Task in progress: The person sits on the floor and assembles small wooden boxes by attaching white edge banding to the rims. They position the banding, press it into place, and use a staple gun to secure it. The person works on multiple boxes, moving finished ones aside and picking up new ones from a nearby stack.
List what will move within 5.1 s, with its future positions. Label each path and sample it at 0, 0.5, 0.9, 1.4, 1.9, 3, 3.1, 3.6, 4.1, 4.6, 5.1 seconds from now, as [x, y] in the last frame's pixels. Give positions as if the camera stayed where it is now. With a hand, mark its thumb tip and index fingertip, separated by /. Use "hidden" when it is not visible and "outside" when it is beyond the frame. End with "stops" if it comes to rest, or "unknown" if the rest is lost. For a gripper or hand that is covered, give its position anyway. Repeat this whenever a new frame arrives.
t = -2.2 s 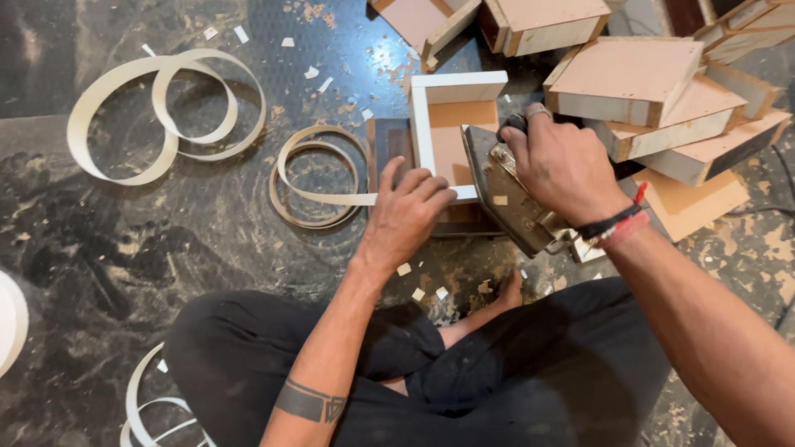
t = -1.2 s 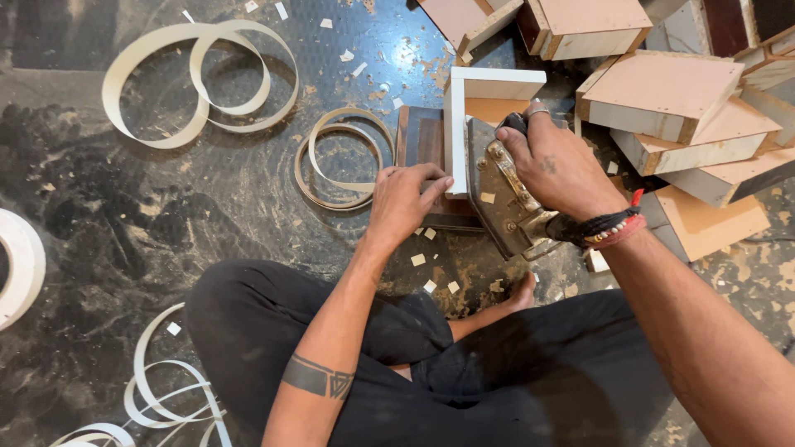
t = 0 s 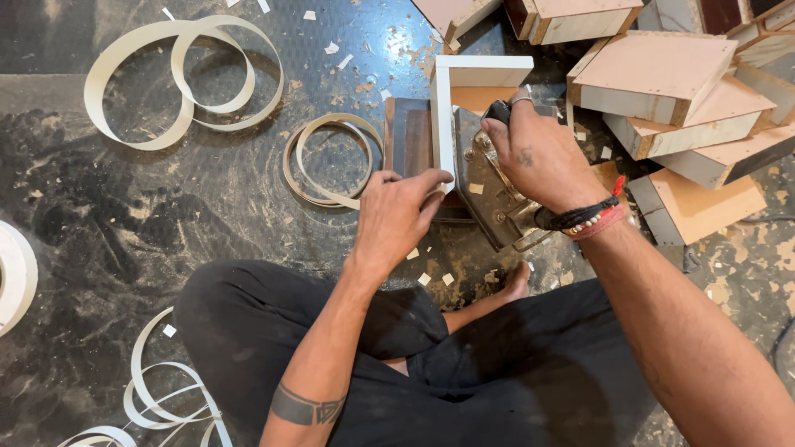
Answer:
metal clothes iron with black handle: [497, 178] [496, 179] [503, 180] [601, 191] [644, 237] [622, 211] stops
small wooden box with three white-banded rims: [478, 115] [478, 115] [478, 115] [487, 126] [482, 127] [476, 129] [479, 131] [484, 129] [489, 134] [486, 136] [480, 136]
coiled strip of white edge banding: [338, 161] [332, 181] [331, 172] stops
left hand: [443, 194]/[447, 179] [404, 211]/[409, 195] [411, 192]/[409, 166] [464, 187]/[469, 168] [453, 190]/[460, 169] [450, 181]/[448, 152] [451, 180]/[449, 156] [434, 172]/[451, 158] [434, 185]/[471, 158] [442, 192]/[469, 177] [442, 195]/[469, 177]
right hand: [487, 122]/[518, 124] [488, 124]/[518, 123] [497, 126]/[527, 127] [611, 143]/[630, 146] [638, 196]/[657, 202] [490, 141]/[492, 137] [507, 135]/[492, 134] [442, 194]/[468, 136] [506, 168]/[519, 132] [564, 171]/[555, 166] [544, 187]/[539, 189]

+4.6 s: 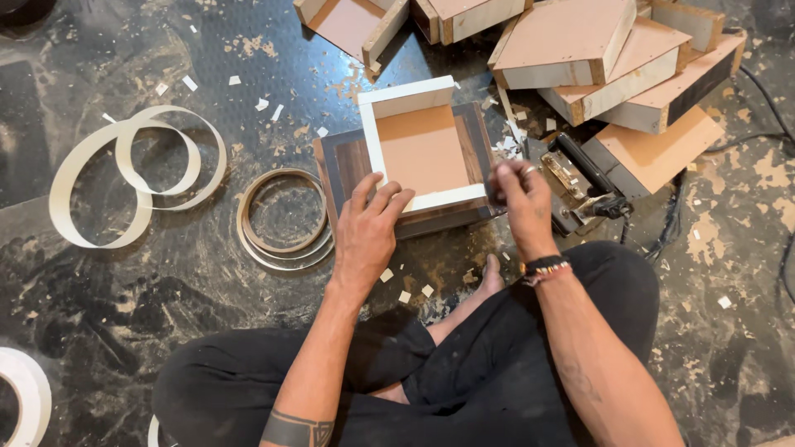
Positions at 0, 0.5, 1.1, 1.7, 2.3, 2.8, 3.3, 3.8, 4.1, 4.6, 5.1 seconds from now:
small wooden box with three white-banded rims: [419, 147] [414, 147] [400, 144] [400, 145] [396, 145] [293, 69] [278, 62] stops
left hand: [388, 212]/[408, 191] [390, 214]/[409, 191] [389, 217]/[408, 189] [387, 215]/[406, 190] [417, 215]/[417, 190] [339, 167]/[322, 123] [315, 203]/[309, 192] [325, 225]/[319, 210] [324, 235]/[321, 214] [326, 245]/[321, 215] [329, 240]/[324, 217]
right hand: [498, 159]/[492, 155] [487, 178]/[485, 180] [483, 172]/[488, 177] [476, 193]/[478, 179] [493, 187]/[492, 177] [499, 173]/[492, 190] [496, 177]/[490, 187] [503, 170]/[496, 173] [518, 177]/[512, 177] [487, 191]/[483, 189] [494, 191]/[489, 190]

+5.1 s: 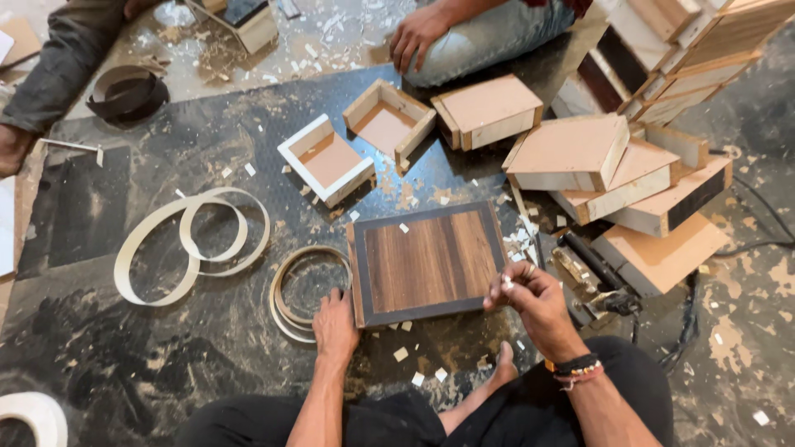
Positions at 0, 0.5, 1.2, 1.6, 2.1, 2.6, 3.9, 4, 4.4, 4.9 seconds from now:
small wooden box with raw chipboard rims: [566, 151] [566, 151] [566, 151] [571, 151] [547, 160] [542, 166] [427, 237] [437, 229] [443, 229] [442, 235]
coiled strip of white edge banding: [309, 296] [309, 296] [309, 287] [316, 282] [317, 277] [318, 271] [308, 274] [301, 275] [303, 298] [309, 297]
left hand: [351, 316]/[350, 294] [343, 320]/[348, 295] [344, 285]/[337, 283] [341, 281]/[332, 272] [342, 283]/[339, 276] [342, 282]/[335, 274] [348, 275]/[335, 261] [334, 270]/[320, 256] [285, 286]/[293, 271] [310, 315]/[294, 312]
right hand: [508, 284]/[504, 283] [515, 280]/[511, 291] [530, 252]/[529, 255] [595, 171]/[614, 174] [540, 169]/[581, 146] [549, 173]/[603, 132] [467, 285]/[474, 259] [451, 304]/[458, 284] [468, 274]/[459, 249] [480, 272]/[477, 248]

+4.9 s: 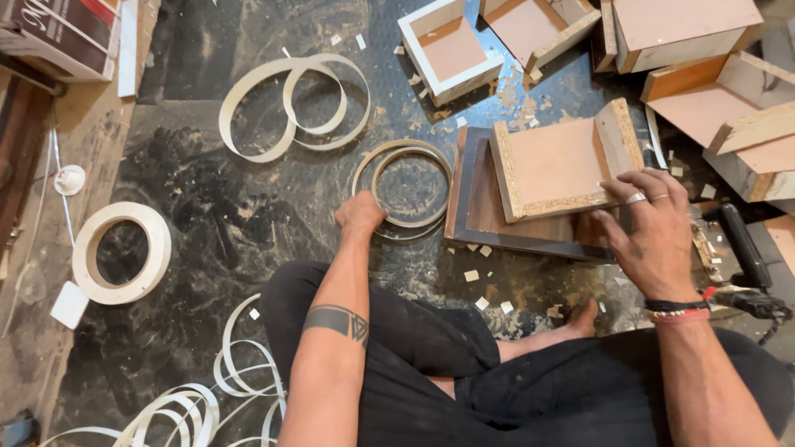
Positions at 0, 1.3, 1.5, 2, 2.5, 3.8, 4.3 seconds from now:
metal clothes iron with black handle: [727, 255] [727, 255] [727, 255] [727, 255] [727, 255] [719, 260] [706, 220]
coiled strip of white edge banding: [397, 191] [384, 154] [404, 169] [420, 169] [430, 167] [426, 171] [423, 171]
left hand: [388, 210]/[372, 203] [411, 166]/[409, 160] [481, 205]/[479, 180] [522, 223]/[528, 201] [526, 222]/[542, 201] [561, 217]/[561, 213] [563, 216]/[562, 211]
right hand: [599, 216]/[608, 188] [579, 226]/[588, 208] [580, 222]/[608, 185] [612, 228]/[620, 208] [609, 228]/[615, 206] [706, 205]/[723, 214] [720, 183]/[745, 171]

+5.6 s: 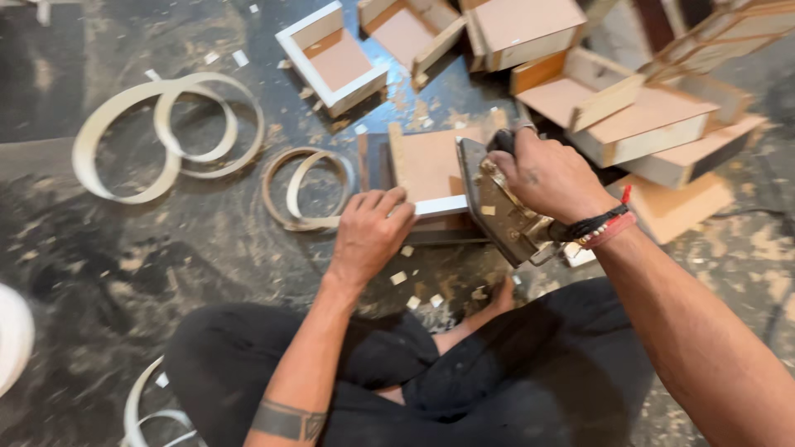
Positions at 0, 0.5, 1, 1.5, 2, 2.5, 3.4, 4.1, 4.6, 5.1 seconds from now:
metal clothes iron with black handle: [507, 201] [503, 205] [440, 216] [441, 215] [441, 216] [471, 212] [437, 215] [660, 222] [791, 314] [575, 218]
coiled strip of white edge banding: [319, 190] [317, 190] [317, 193] [317, 194] [320, 198] [308, 214] stops
left hand: [414, 219]/[407, 210] [413, 219]/[407, 206] [397, 207]/[391, 208] [400, 207]/[392, 208] [386, 217]/[387, 209] [379, 222]/[381, 198] [348, 213]/[353, 191] [422, 220]/[420, 193] [418, 217]/[418, 196] [415, 220]/[414, 199]
right hand: [496, 154]/[523, 151] [491, 158]/[521, 156] [426, 170]/[457, 165] [429, 168]/[463, 162] [425, 169]/[458, 166] [456, 166]/[486, 157] [403, 175]/[430, 164] [650, 194]/[659, 189] [778, 279]/[794, 274] [553, 186]/[570, 181]

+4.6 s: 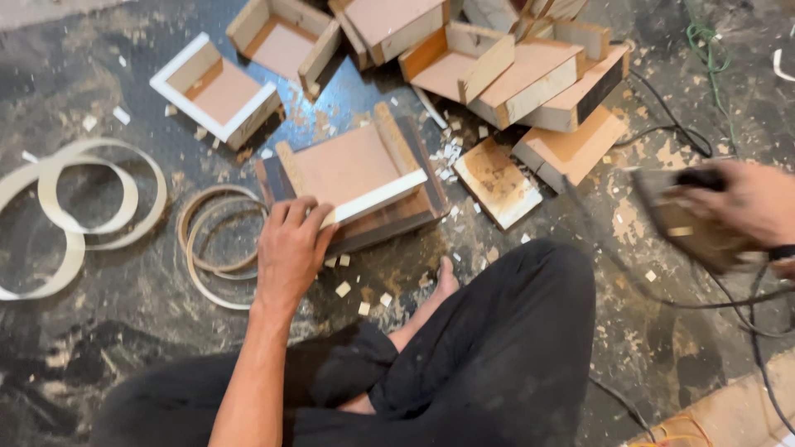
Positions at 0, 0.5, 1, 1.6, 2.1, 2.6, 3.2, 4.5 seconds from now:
metal clothes iron with black handle: [696, 217] [488, 185] [480, 178] stops
small wooden box with raw chipboard rims: [350, 170] [350, 169] [349, 170] [357, 173] [356, 170] [357, 172] [351, 169] [362, 159]
left hand: [335, 228]/[328, 208] [333, 232]/[325, 211] [335, 233]/[329, 215] [331, 223]/[329, 218] [422, 230]/[393, 182] [355, 241]/[334, 194] [350, 232]/[321, 180] [274, 266]/[275, 263]
right hand: [677, 190]/[691, 181] [462, 160]/[479, 151] [403, 147]/[410, 129] [371, 164]/[367, 121] [376, 153]/[367, 113] [354, 208]/[333, 193] [410, 142]/[405, 109] [373, 219]/[373, 192]

